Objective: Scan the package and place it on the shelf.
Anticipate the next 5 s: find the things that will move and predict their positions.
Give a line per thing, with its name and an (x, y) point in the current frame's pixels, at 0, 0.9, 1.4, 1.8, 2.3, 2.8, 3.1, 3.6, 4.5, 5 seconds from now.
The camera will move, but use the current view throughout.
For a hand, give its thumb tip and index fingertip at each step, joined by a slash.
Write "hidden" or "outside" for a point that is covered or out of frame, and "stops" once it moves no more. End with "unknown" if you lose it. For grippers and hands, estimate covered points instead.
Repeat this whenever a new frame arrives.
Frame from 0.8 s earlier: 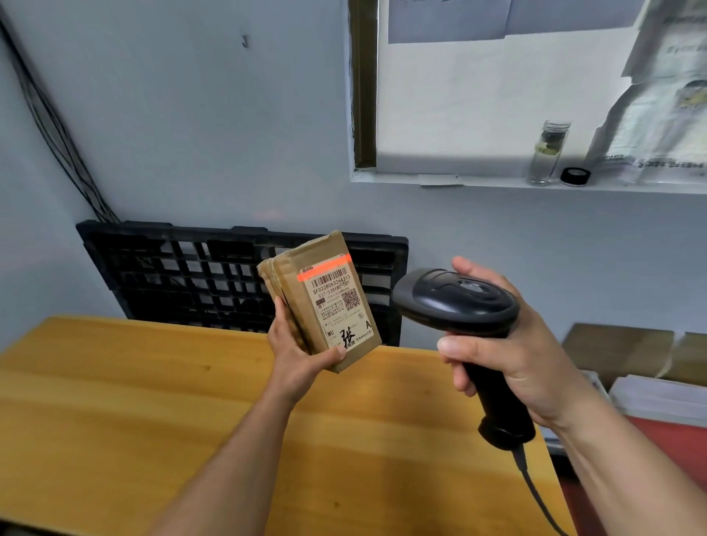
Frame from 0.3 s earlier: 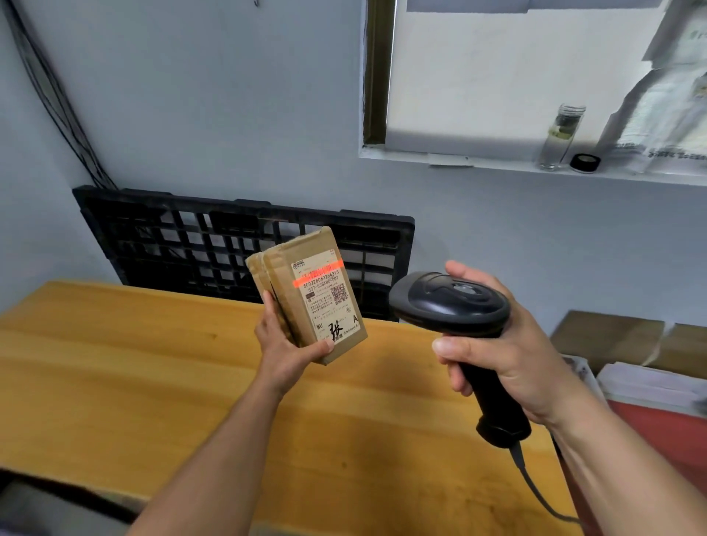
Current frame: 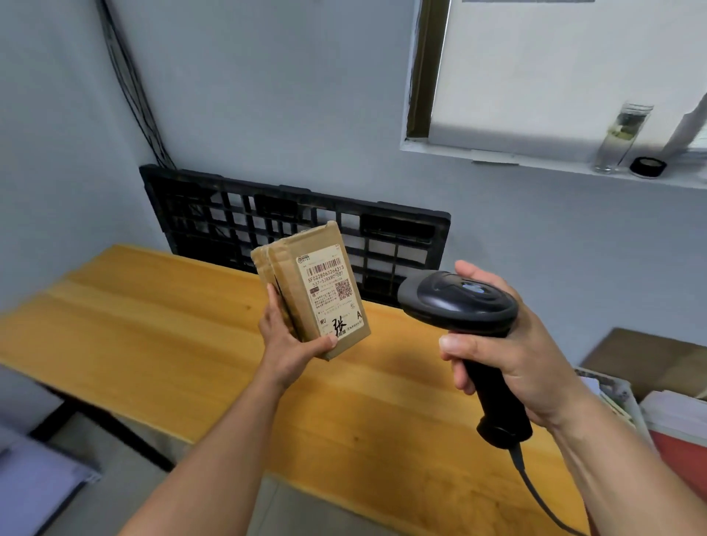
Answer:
cardboard package with white shipping label: (313, 290) (55, 484) hidden hidden hidden hidden hidden hidden hidden hidden
black corded barcode scanner: (473, 337) (202, 507) hidden hidden hidden hidden hidden hidden hidden hidden
left hand: (339, 342)/(270, 283) outside unknown
right hand: (432, 353)/(449, 263) outside/(156, 410) unknown

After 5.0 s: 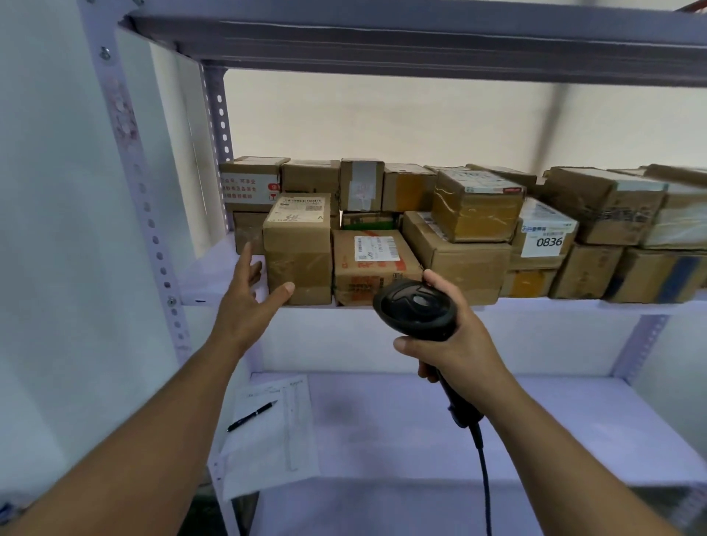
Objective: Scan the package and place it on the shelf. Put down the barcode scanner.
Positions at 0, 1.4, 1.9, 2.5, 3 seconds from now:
black corded barcode scanner: (426, 334) (588, 396) (515, 393) (492, 420) (478, 417)
left hand: (290, 283)/(252, 242) (606, 451)/(568, 397) (529, 428)/(510, 388) (500, 441)/(488, 419) (484, 427)/(471, 415)
right hand: (396, 347)/(420, 269) (580, 383)/(595, 342) (540, 434)/(528, 408) (507, 450)/(498, 430) (486, 432)/(480, 423)

